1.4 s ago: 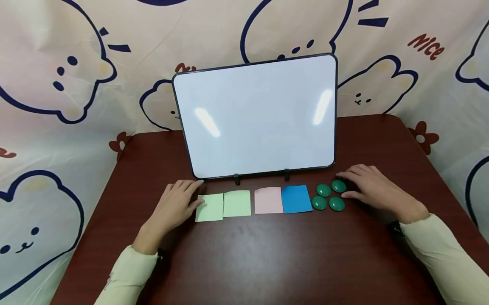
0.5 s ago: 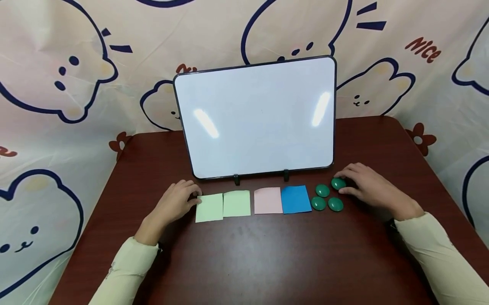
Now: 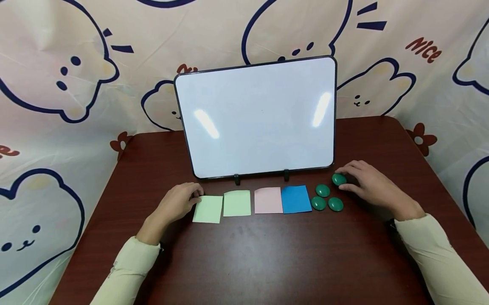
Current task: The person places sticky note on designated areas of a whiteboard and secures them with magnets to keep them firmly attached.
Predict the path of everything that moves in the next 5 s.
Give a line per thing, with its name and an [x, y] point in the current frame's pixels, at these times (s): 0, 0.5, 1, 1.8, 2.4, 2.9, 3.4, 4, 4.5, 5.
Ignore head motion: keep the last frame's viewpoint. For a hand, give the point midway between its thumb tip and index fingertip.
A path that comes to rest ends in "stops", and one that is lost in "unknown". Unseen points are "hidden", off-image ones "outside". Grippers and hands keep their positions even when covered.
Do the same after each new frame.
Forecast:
light green sticky note: [208, 209] [202, 204] [206, 191] [209, 171] [212, 164] [215, 160] stops
round green magnet: [339, 180] [338, 179] [338, 181] [339, 182] [340, 182] [340, 182] [335, 182] [328, 182] [321, 184] [313, 185]
left hand: [196, 199] [192, 191] [191, 182] [192, 165] [196, 157] [199, 153] stops
right hand: [334, 181] [333, 180] [333, 182] [333, 183] [334, 183] [335, 183] [328, 184] [322, 184] [316, 186] [307, 187]

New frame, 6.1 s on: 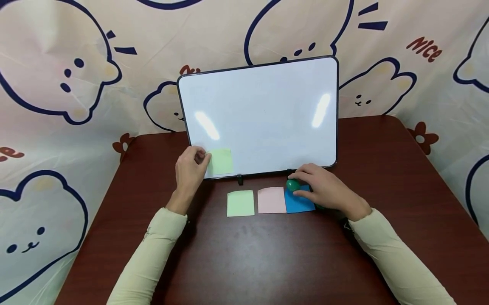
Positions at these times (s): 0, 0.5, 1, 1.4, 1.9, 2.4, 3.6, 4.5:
round green magnet: [293, 186] [281, 191] [273, 193] [265, 195] [257, 197] [246, 189] [225, 162] [217, 149]
right hand: [287, 188] [275, 193] [267, 195] [260, 196] [251, 198] [240, 190] [219, 163] [210, 151]

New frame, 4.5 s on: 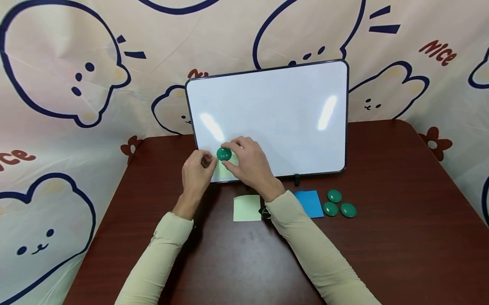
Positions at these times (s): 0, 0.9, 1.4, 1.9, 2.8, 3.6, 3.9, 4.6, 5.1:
left hand: [209, 158] [209, 158] [209, 158] [209, 158] [217, 170] [232, 196] stops
right hand: [218, 155] [218, 156] [218, 156] [220, 158] [240, 183] [282, 187] [301, 185] [328, 195] [327, 195]

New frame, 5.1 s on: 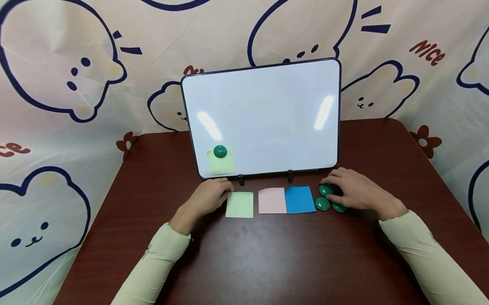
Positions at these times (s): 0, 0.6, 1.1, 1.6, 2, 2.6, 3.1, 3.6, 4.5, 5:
light green sticky note: [240, 204] [239, 198] [239, 192] [237, 187] [237, 185] [241, 181] [244, 177] [246, 170] [250, 164] [251, 160]
round green magnet: [325, 190] [325, 182] [324, 181] [325, 181] stops
left hand: [227, 194] [225, 187] [223, 182] [221, 179] [221, 175] [225, 170] [227, 167] [228, 162] [234, 156] [234, 152]

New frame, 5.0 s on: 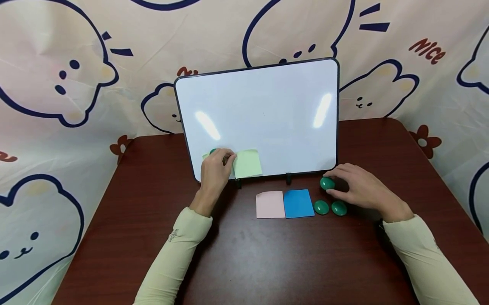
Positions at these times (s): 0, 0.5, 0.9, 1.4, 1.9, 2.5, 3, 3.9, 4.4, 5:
round green magnet: [327, 183] [328, 183] [322, 185] [316, 188] [309, 190] [297, 191] [291, 193] [282, 194] [276, 195] [270, 196]
right hand: [322, 185] [323, 184] [317, 188] [311, 191] [303, 192] [292, 194] [286, 195] [275, 196] [270, 198] [263, 199]

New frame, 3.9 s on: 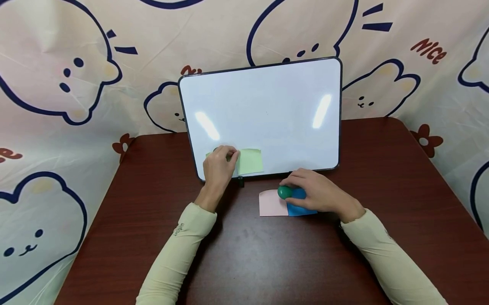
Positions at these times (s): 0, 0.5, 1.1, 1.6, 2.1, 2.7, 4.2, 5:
round green magnet: [285, 192] [279, 193] [273, 194] [267, 195] [265, 192] [255, 176] [250, 155] [248, 152]
right hand: [279, 194] [273, 196] [267, 197] [260, 197] [258, 194] [249, 176] [244, 157] [243, 153]

